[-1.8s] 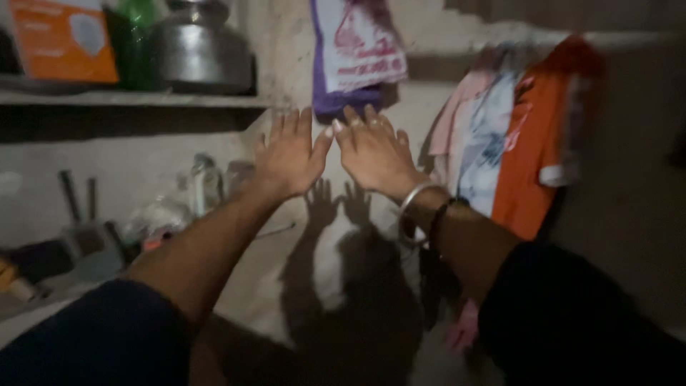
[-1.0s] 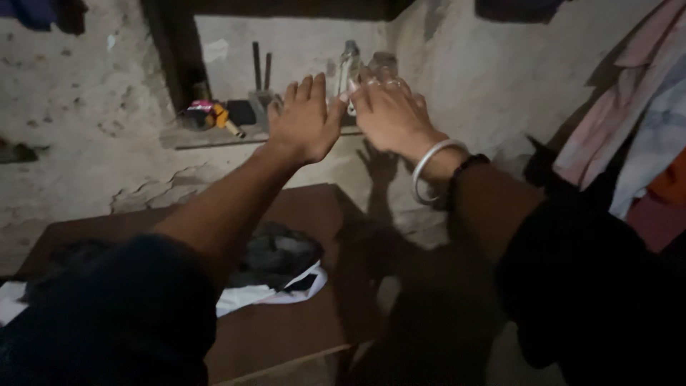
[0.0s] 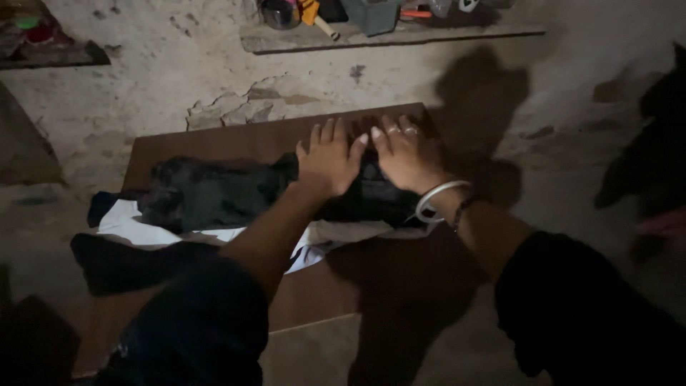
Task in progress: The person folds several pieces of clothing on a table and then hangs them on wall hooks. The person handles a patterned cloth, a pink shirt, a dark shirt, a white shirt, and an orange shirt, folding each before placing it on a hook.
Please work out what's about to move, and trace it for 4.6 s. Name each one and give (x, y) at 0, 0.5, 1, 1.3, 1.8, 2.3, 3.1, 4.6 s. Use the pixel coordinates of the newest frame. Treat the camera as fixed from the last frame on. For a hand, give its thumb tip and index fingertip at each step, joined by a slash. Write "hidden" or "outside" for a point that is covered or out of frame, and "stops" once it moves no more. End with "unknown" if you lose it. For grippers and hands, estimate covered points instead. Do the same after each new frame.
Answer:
dark plaid shirt: (257, 195) (257, 195) (263, 200) (247, 197) (245, 192) (232, 187) (254, 180) (661, 73)
left hand: (365, 139)/(338, 118) (331, 192)/(316, 170) (316, 219)/(316, 212) (302, 204)/(300, 200) (321, 195)/(314, 199) (320, 176)/(309, 155) (342, 120)/(350, 100) outside
right hand: (376, 129)/(388, 114) (334, 186)/(338, 168) (331, 212)/(338, 203) (339, 233)/(349, 206) (359, 207)/(369, 205) (353, 168)/(369, 162) (371, 129)/(377, 129) outside

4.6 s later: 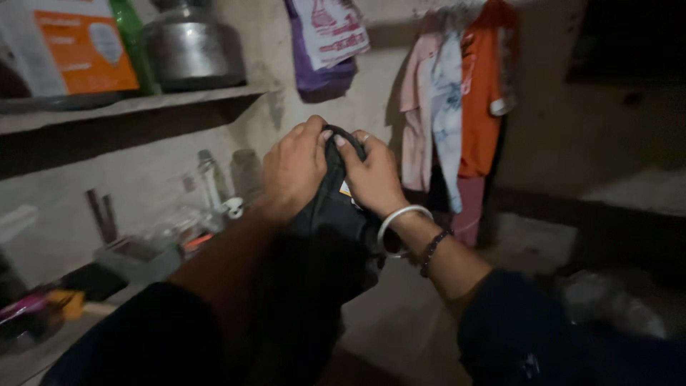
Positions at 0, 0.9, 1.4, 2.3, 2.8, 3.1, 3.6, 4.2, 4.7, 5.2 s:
dark plaid shirt: (316, 268) (545, 125) (591, 135) (557, 82) (541, 60) (528, 48) (513, 14) (505, 9) (496, 6) (488, 10)
left hand: (326, 132)/(320, 132) (511, 35)/(505, 30) (559, 52)/(538, 60) (540, 26)/(541, 35) (511, 33)/(505, 44) (503, 8)/(500, 23) outside outside outside outside
right hand: (340, 141)/(344, 150) (532, 35)/(540, 36) (573, 47)/(586, 43) (548, 23)/(549, 33) outside outside outside outside outside outside

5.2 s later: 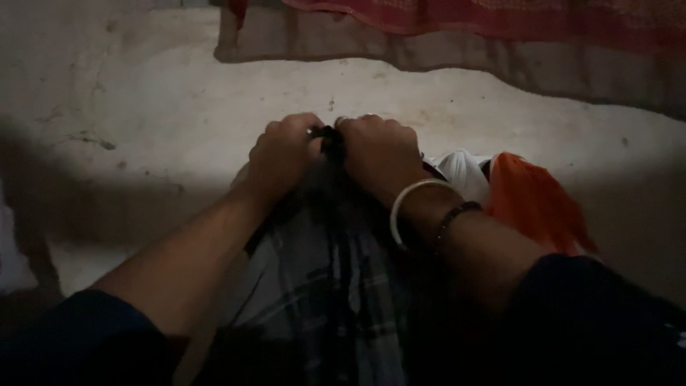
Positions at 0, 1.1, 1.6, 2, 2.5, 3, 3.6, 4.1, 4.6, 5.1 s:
dark plaid shirt: (322, 279) (318, 292) (306, 381) hidden hidden hidden hidden hidden hidden hidden
left hand: (322, 140)/(320, 131) (287, 173)/(298, 174) (298, 186)/(271, 152) (316, 274)/(281, 199) unknown
right hand: (344, 139)/(347, 139) (329, 175)/(329, 160) (332, 176)/(328, 154) (354, 239)/(362, 203) unknown

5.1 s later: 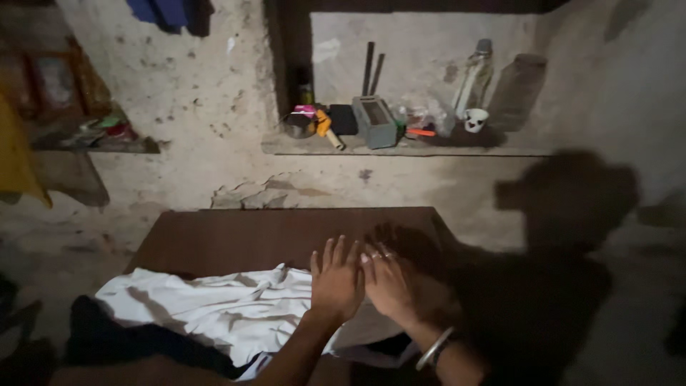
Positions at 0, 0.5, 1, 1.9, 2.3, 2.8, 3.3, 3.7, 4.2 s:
white shirt: (252, 309) (252, 309) (230, 293) (209, 293) (212, 280) (300, 290) (270, 285) (320, 242) (367, 249)
left hand: (362, 270)/(355, 240) (311, 286)/(301, 262) (246, 293)/(247, 282) (247, 280)/(249, 284) (256, 268)/(250, 254) (315, 318)/(317, 303) (320, 246)/(315, 237) (347, 154)/(358, 151) (427, 139)/(448, 135)
right hand: (365, 258)/(365, 244) (316, 275)/(316, 265) (263, 286)/(271, 273) (276, 266)/(274, 279) (304, 279)/(318, 274) (351, 287)/(363, 288) (371, 235)/(372, 233) (392, 170)/(393, 170) (452, 115)/(447, 105)

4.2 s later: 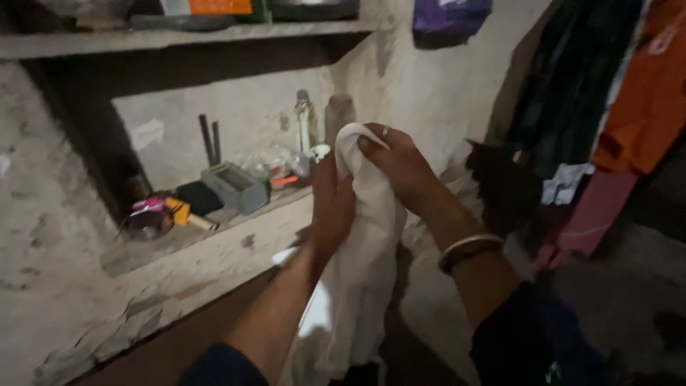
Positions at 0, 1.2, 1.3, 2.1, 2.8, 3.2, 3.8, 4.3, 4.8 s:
white shirt: (359, 263) (536, 163) (561, 153) outside outside outside outside outside outside
left hand: (343, 166)/(351, 158) outside/(622, 13) outside/(643, 7) outside outside outside outside outside outside
right hand: (361, 139)/(349, 136) (624, 29)/(606, 37) outside/(681, 23) outside outside outside outside outside outside

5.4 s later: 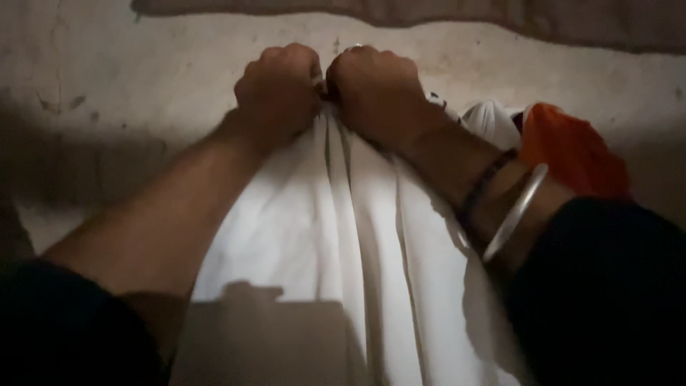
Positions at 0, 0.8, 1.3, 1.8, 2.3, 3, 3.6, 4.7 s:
white shirt: (332, 257) (357, 269) (314, 290) (292, 353) (292, 353) (292, 353) (292, 353) hidden
left hand: (314, 82)/(311, 77) (324, 120)/(317, 113) (289, 115)/(305, 130) (317, 182)/(284, 146) outside/(187, 355) unknown
right hand: (331, 91)/(342, 91) (361, 112)/(363, 109) (342, 134)/(344, 113) (339, 189)/(344, 171) unknown

